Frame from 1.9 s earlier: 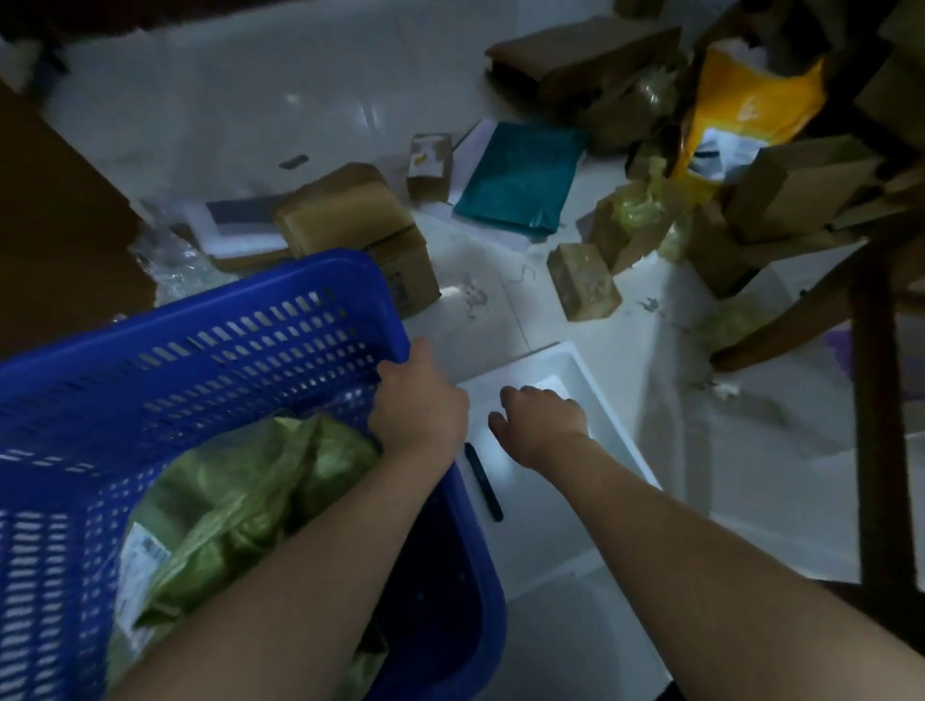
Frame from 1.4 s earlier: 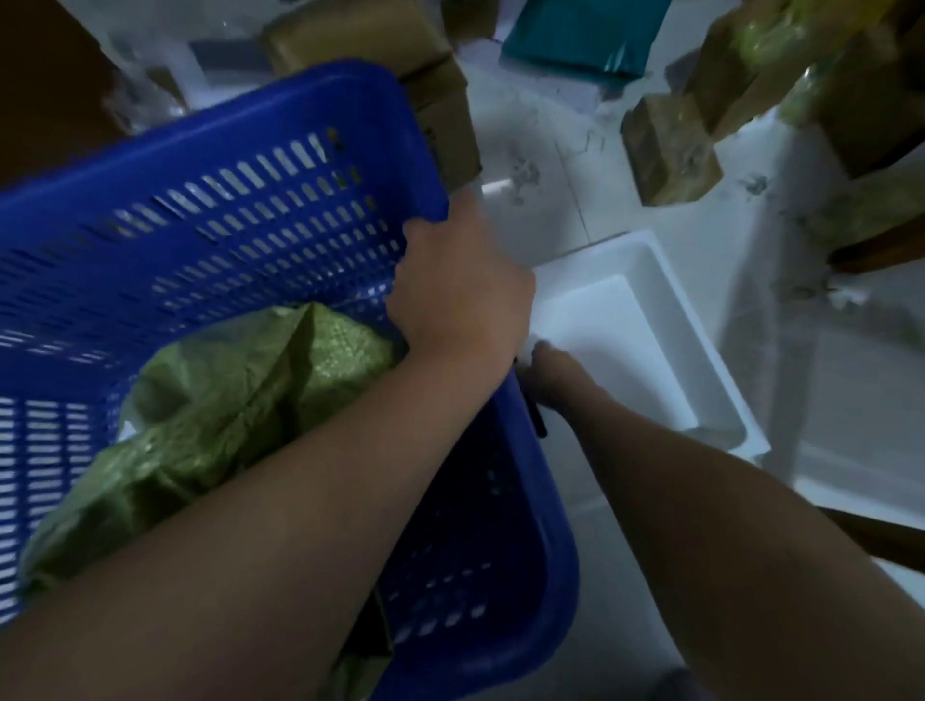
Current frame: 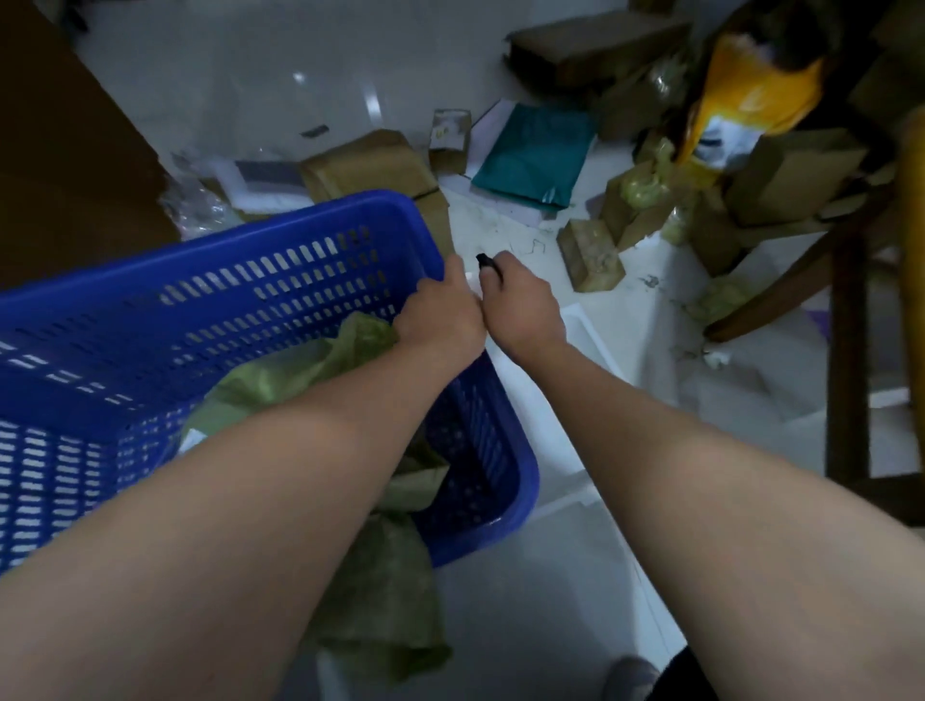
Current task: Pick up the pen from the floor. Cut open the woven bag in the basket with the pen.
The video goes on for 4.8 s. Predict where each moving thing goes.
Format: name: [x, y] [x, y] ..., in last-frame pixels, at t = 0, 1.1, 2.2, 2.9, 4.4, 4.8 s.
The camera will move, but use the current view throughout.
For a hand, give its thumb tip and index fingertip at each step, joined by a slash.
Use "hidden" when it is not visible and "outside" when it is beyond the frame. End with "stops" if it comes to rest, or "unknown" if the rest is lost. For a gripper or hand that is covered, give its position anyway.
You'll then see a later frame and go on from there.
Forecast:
black pen-shaped cutter: [490, 269] [330, 253] [184, 280] [264, 326] [187, 351] [191, 353]
green woven bag: [340, 463] [274, 432] [267, 417] [268, 402] [266, 414] [260, 410]
blue plastic basket: [246, 419] [152, 474] stops
left hand: [466, 293]/[453, 275] [291, 325]/[269, 266] [176, 338]/[193, 327] [168, 289]/[179, 294] [167, 324]/[195, 324] [167, 318]/[191, 318]
right hand: [489, 270]/[484, 289] [363, 229]/[336, 244] [225, 286]/[199, 278] [281, 311]/[269, 335] [232, 352]/[223, 371] [233, 351]/[222, 376]

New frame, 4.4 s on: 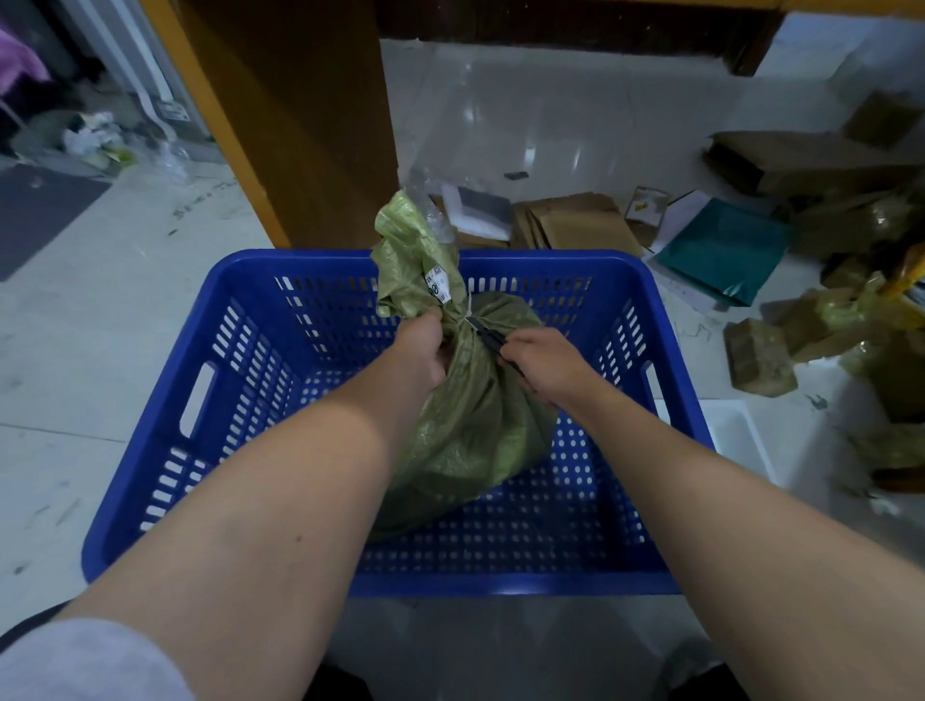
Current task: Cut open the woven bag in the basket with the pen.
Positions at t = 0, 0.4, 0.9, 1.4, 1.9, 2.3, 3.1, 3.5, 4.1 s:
black pen-shaped cutter: [499, 344] [501, 347] [556, 365] [545, 360] [544, 356] [543, 345] [554, 367] [553, 341] [581, 295]
green woven bag: [462, 405] [463, 400] [484, 399] [481, 395] [487, 394] [487, 395] [492, 397] [497, 389] [510, 393]
left hand: [443, 312]/[451, 317] [447, 308]/[456, 313] [505, 332]/[463, 305] [495, 315]/[473, 305] [507, 315]/[523, 338] [512, 329]/[524, 334] [514, 323]/[518, 335] [525, 294]/[538, 322] [521, 333]/[542, 318]
right hand: [507, 353]/[503, 366] [508, 352]/[504, 370] [550, 348]/[534, 369] [530, 329]/[516, 358] [528, 324]/[533, 350] [535, 318]/[536, 342] [548, 336]/[539, 351] [552, 325]/[544, 321] [517, 295]/[544, 279]

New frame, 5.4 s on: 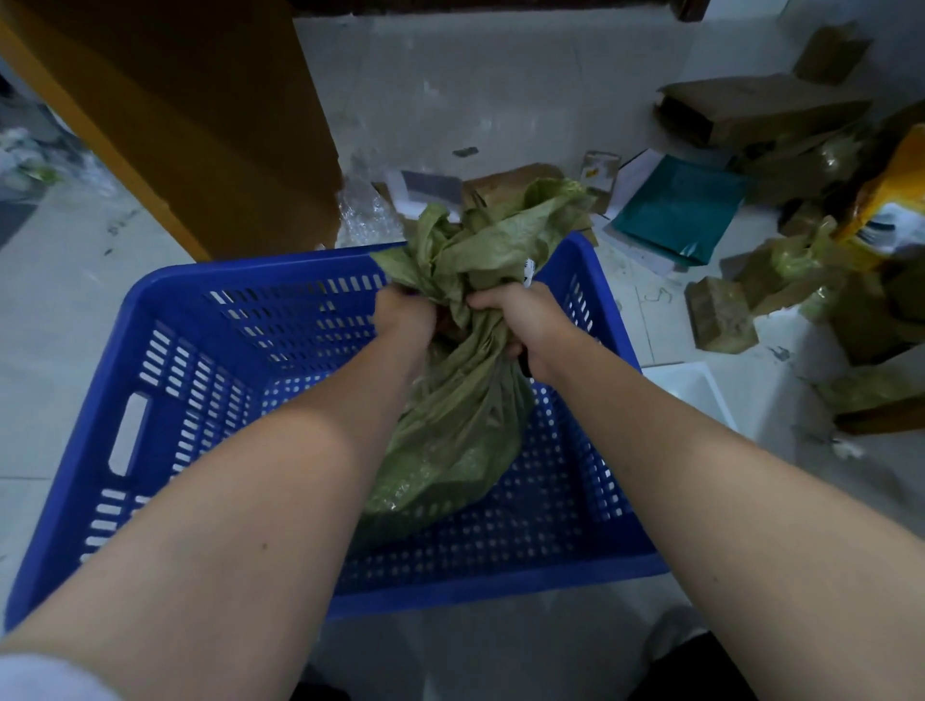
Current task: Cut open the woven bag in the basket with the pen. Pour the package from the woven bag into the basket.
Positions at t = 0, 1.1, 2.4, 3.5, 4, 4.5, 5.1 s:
black pen-shaped cutter: [525, 361] hidden [382, 227] [508, 186] [448, 198] [537, 275] [575, 149]
green woven bag: [460, 390] [424, 392] [369, 393] [359, 354] [369, 388] [387, 320] [433, 329]
left hand: [432, 287]/[434, 287] [481, 353]/[473, 340] [254, 264]/[239, 225] [280, 249]/[288, 214] [407, 209]/[406, 226] [361, 111]/[369, 135] [386, 53]/[415, 64]
right hand: [470, 305]/[474, 298] [402, 287]/[422, 291] [377, 271]/[384, 279] [475, 206]/[493, 227] [390, 202]/[379, 200] [492, 282]/[507, 277] [481, 177]/[523, 170]

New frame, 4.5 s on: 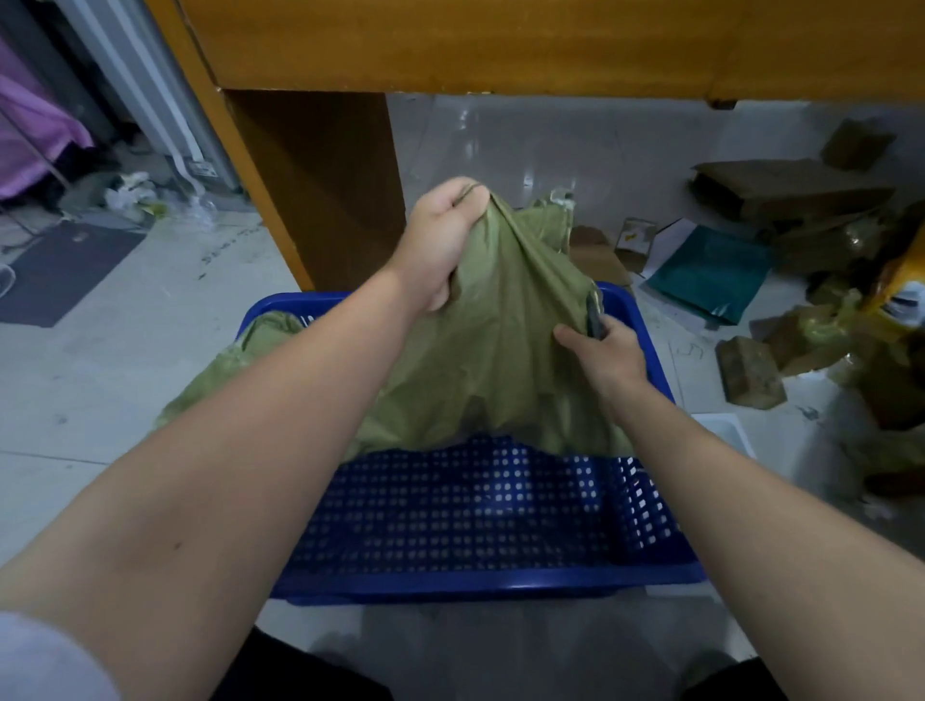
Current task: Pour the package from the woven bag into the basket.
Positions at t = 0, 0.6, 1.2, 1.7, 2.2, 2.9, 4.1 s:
black pen-shaped cutter: [596, 321] [637, 232] [595, 229] [644, 107] [706, 186] hidden hidden
green woven bag: [477, 347] [517, 355] [497, 350] [510, 324] [579, 228] [563, 296] [509, 297]
left hand: [483, 197]/[491, 215] [505, 161]/[528, 171] [513, 172]/[526, 187] [499, 235]/[512, 176] [500, 183]/[505, 187] [537, 305]/[539, 282] [540, 252]/[471, 150]
right hand: [559, 323]/[569, 321] [565, 247]/[596, 243] [526, 236]/[535, 217] [563, 154]/[563, 147] [704, 68]/[686, 105] [590, 179]/[591, 177] [596, 223]/[564, 204]

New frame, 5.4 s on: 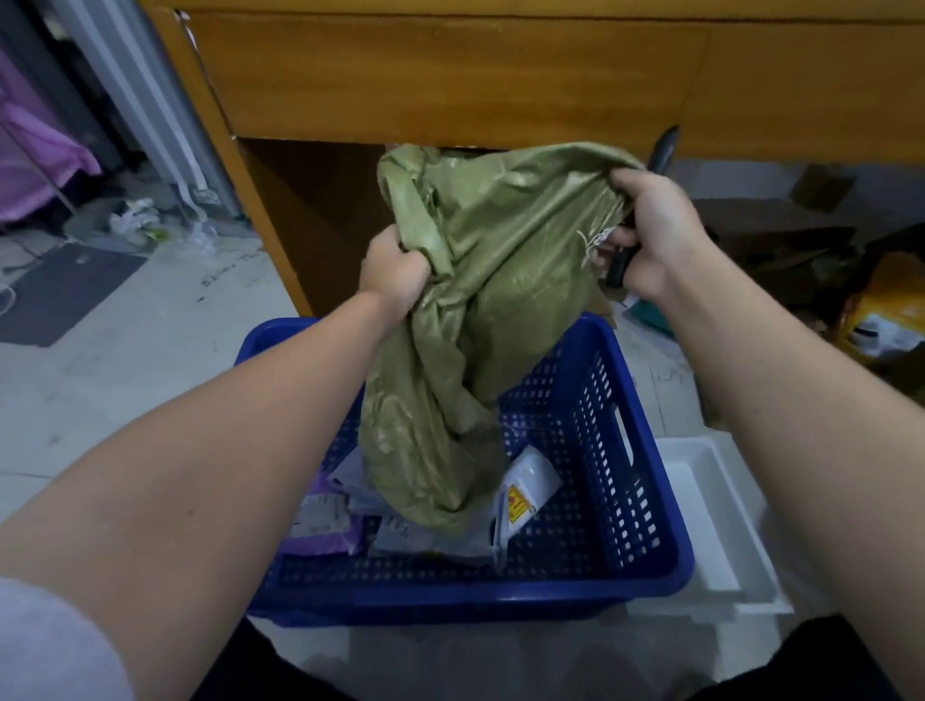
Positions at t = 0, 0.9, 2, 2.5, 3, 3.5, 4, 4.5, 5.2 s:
black pen-shaped cutter: [636, 220] [626, 283] [677, 196] [660, 214] [624, 244] [614, 340] [599, 269] hidden hidden
green woven bag: [477, 304] [500, 293] [549, 290] [506, 314] [538, 344] [470, 361] [513, 297] [543, 268] [587, 237]
left hand: [430, 259]/[432, 225] [493, 196]/[491, 191] [463, 247]/[456, 234] [404, 285]/[402, 245] [479, 274]/[473, 267] [450, 167]/[464, 180] [452, 336]/[423, 283] [427, 239]/[448, 219] [497, 252]/[489, 249]
right hand: [606, 183]/[607, 192] [544, 223]/[570, 205] [633, 167]/[641, 156] [632, 189]/[622, 184] [599, 200]/[606, 196] [515, 309]/[538, 297] [584, 207]/[541, 210] [630, 199]/[580, 188] [708, 162]/[654, 157]

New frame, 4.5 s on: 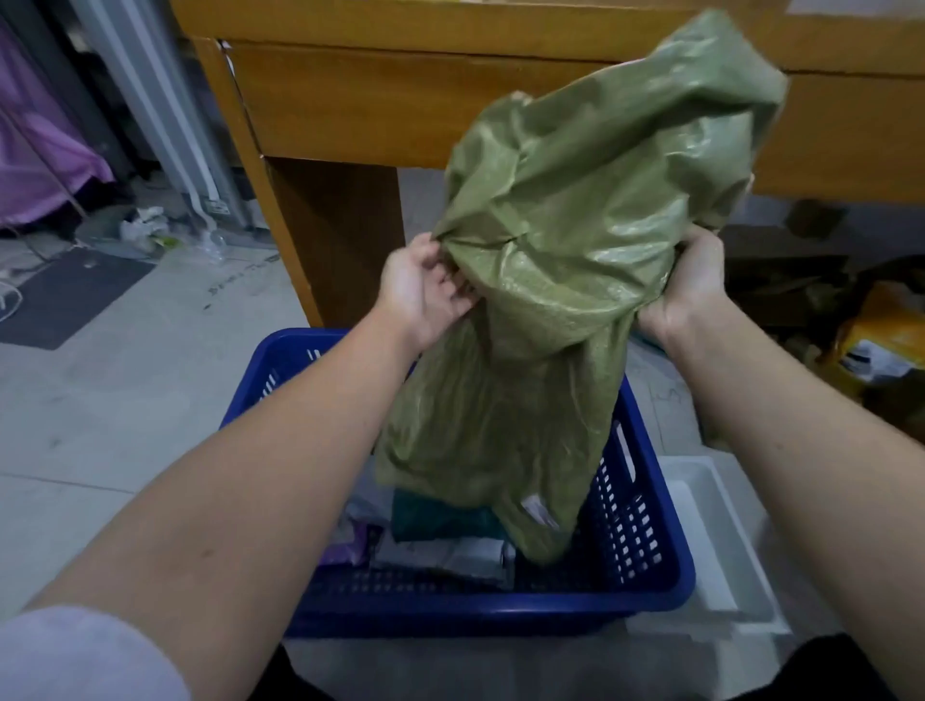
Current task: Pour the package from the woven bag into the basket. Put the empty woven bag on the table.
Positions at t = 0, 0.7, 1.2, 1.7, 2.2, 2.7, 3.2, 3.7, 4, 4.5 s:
black pen-shaped cutter: hidden hidden [743, 226] [747, 230] [705, 334] [669, 294] [700, 249] [654, 299] [625, 348] [594, 350]
green woven bag: [556, 289] [599, 262] [584, 266] [572, 264] [559, 256] [546, 221] [558, 282] [520, 373] [516, 410] [514, 411]
left hand: [446, 258]/[467, 241] [512, 272]/[504, 270] [482, 258]/[484, 262] [463, 252]/[465, 246] [438, 250]/[442, 247] [428, 225]/[432, 228] [413, 263]/[418, 250] [362, 323]/[379, 337] [369, 365]/[362, 383] [508, 359]/[525, 315]
right hand: [640, 228]/[593, 216] [713, 197]/[663, 191] [671, 189]/[668, 222] [671, 195]/[674, 227] [676, 243]/[677, 251] [606, 275]/[607, 287] [651, 252]/[655, 248] [632, 325]/[632, 328] [589, 386]/[611, 378] [578, 398]/[603, 394]

